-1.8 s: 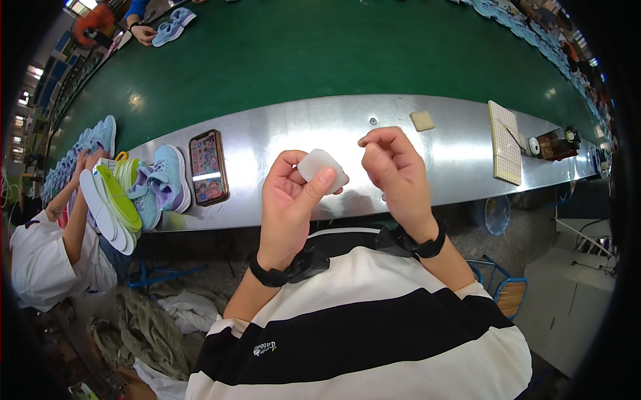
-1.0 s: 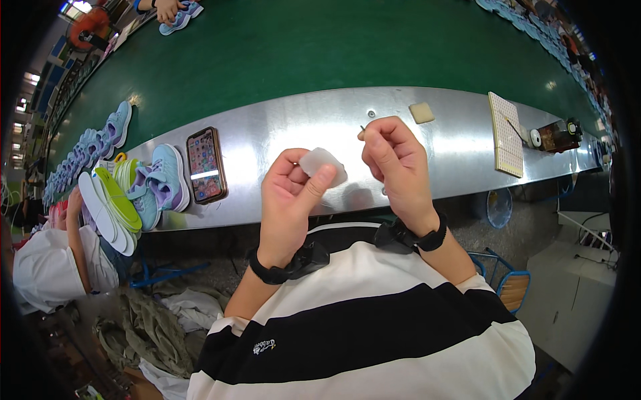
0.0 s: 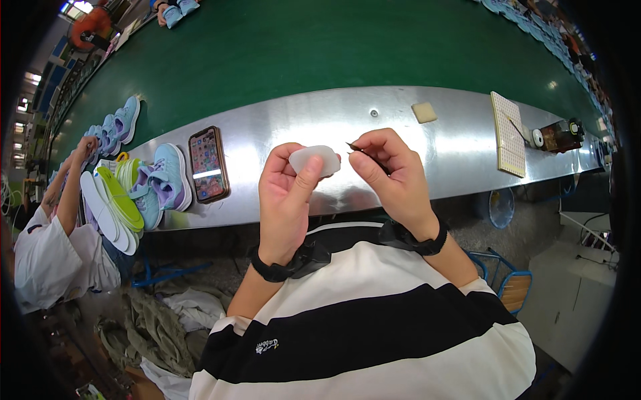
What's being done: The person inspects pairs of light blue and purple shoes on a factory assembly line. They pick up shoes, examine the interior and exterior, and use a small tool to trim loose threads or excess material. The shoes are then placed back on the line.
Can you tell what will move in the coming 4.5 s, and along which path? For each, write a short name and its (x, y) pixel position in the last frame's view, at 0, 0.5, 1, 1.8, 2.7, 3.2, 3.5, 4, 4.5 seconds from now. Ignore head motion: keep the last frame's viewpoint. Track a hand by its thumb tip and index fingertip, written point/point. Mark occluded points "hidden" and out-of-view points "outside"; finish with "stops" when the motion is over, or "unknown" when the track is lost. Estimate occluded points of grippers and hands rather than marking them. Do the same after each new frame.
black thread snips: (369, 157) (361, 165) (344, 158) hidden (344, 160) (343, 159) (351, 156) (363, 152) (374, 148)
left hand: (312, 158)/(305, 145) (326, 172)/(310, 160) (303, 161)/(298, 150) (316, 166)/(304, 155) (316, 173)/(299, 160) (318, 171)/(300, 158) (322, 175)/(304, 159) (315, 165)/(299, 155) (306, 154)/(319, 148)
right hand: (350, 157)/(353, 150) (342, 167)/(346, 156) (352, 156)/(344, 158) (342, 158)/(337, 169) (343, 168)/(345, 162) (345, 159)/(341, 166) (341, 164)/(338, 170) (342, 161)/(336, 167) (352, 146)/(350, 138)

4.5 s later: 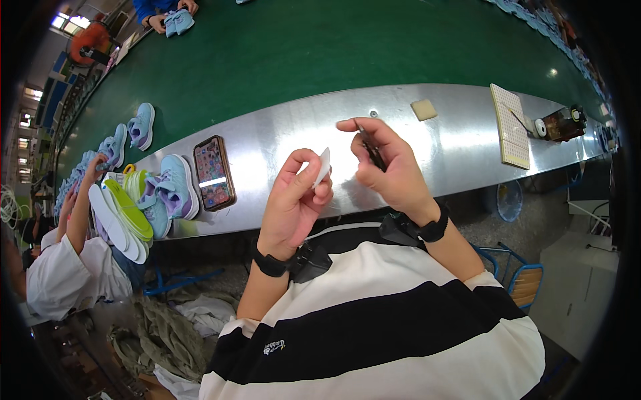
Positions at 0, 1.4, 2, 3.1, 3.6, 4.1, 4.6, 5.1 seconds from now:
white rubber pad: (322, 167) (328, 187) (328, 189) hidden hidden hidden (479, 111) (479, 111)
black thread snips: (372, 149) (361, 187) (355, 188) hidden (497, 113) (475, 121) (470, 125) (470, 125)
light blue and purple shoe: (142, 126) (142, 126) (142, 126) (142, 126) (168, 110) (153, 118) (246, 86) (370, 142)
light blue and purple shoe: (116, 145) (116, 145) (116, 145) (116, 145) (116, 145) (113, 125) (233, 68) (331, 142)
left hand: (306, 159)/(318, 152) (318, 187)/(324, 178) (315, 185)/(323, 178) (261, 96)/(258, 92) (177, 122)/(162, 119) (161, 138)/(147, 136) (223, 129)/(212, 119) (324, 170)/(304, 153)
right hand: (349, 148)/(347, 140) (346, 201)/(353, 177) (344, 202)/(350, 174) (464, 118)/(463, 126) (486, 116)/(496, 102) (473, 127)/(478, 104) (397, 147)/(400, 122) (375, 169)/(392, 136)

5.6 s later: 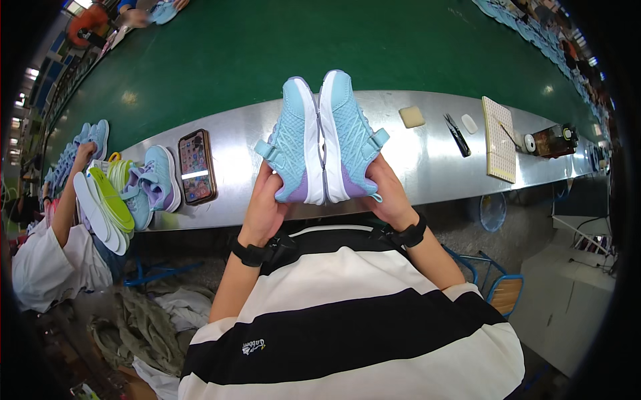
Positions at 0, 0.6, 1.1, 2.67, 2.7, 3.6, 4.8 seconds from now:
light blue and purple shoe: (347, 135) (343, 126) (341, 149) (440, 62) (451, 36) hidden hidden
light blue and purple shoe: (296, 140) (265, 137) (271, 164) (417, 58) (425, 32) hidden hidden
left hand: (273, 162)/(283, 144) (285, 184)/(262, 157) (264, 159)/(269, 146) (278, 174)/(282, 166) (278, 174)/(282, 166) (244, 152)/(256, 124) (260, 184)/(258, 127)
right hand: (360, 165)/(349, 138) (363, 172)/(363, 131) (366, 139)/(358, 126) (438, 57)/(446, 56) (446, 32)/(451, 35) (317, 200)/(311, 188) (302, 189)/(271, 142)

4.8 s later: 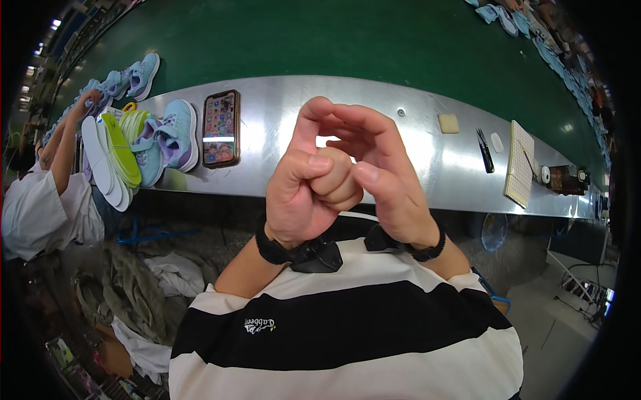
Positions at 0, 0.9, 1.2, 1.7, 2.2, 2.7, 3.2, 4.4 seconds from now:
light blue and purple shoe: (143, 77) (143, 77) (143, 77) (143, 77) (166, 68) (167, 70) (168, 70) (394, 139)
light blue and purple shoe: (122, 82) (122, 82) (122, 82) (122, 82) (122, 82) (139, 57) (135, 54) (352, 131)
left hand: (317, 156)/(326, 95) (319, 176)/(319, 117) (321, 169)/(318, 119) (326, 130)/(334, 104) (165, 84)/(153, 80) (157, 94)/(151, 87) (155, 96)/(151, 85) (319, 151)/(326, 134)
right hand: (366, 170)/(332, 115) (335, 199)/(314, 156) (337, 190)/(319, 154) (386, 130)/(365, 135) (399, 174)/(398, 177) (396, 172)/(400, 178) (394, 173)/(398, 178) (399, 161)/(391, 143)

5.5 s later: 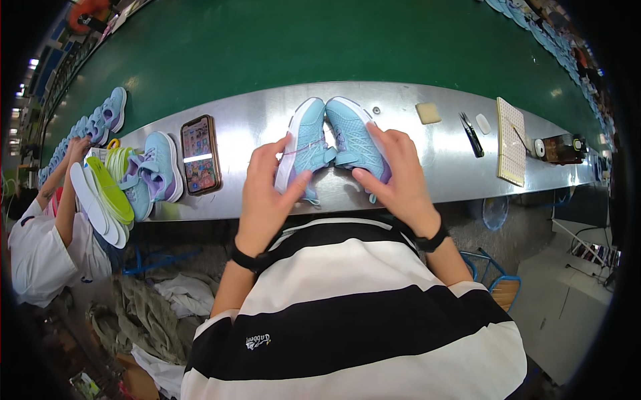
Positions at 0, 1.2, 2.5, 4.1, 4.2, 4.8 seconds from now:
light blue and purple shoe: (358, 142) (349, 129) outside stops
light blue and purple shoe: (303, 145) outside stops
light blue and purple shoe: (114, 109) (114, 109) (114, 109) (344, 147) (345, 147) (361, 129)
light blue and purple shoe: (97, 125) (97, 125) (97, 125) (299, 157) (300, 157) (282, 139)
left hand: (303, 175)/(289, 139) (279, 142)/(275, 129) (233, 132)/(236, 123) (309, 177)/(291, 158) (307, 176)/(291, 157) (272, 174)/(259, 140)
right hand: (363, 170)/(372, 127) (367, 142)/(340, 131) (369, 155)/(374, 141) (377, 165)/(378, 141) (378, 165)/(377, 142) (376, 168)/(381, 121)

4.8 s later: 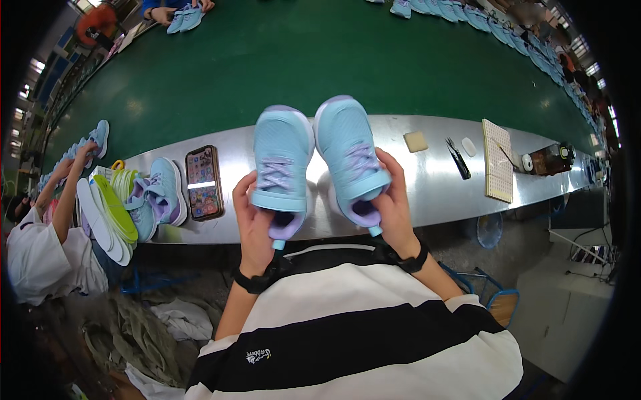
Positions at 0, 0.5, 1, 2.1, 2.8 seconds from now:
light blue and purple shoe: (352, 160) (347, 176) (335, 148) (372, 104) outside
light blue and purple shoe: (282, 170) (294, 183) (285, 153) (350, 112) outside
left hand: (273, 202)/(260, 170) (277, 189)/(271, 167) (256, 166)/(279, 153) (264, 197)/(280, 194) (279, 197)/(288, 195)
right hand: (367, 195)/(371, 152) (364, 170)/(362, 148) (367, 140)/(340, 137) (377, 84)/(387, 82) (324, 193)/(314, 169)

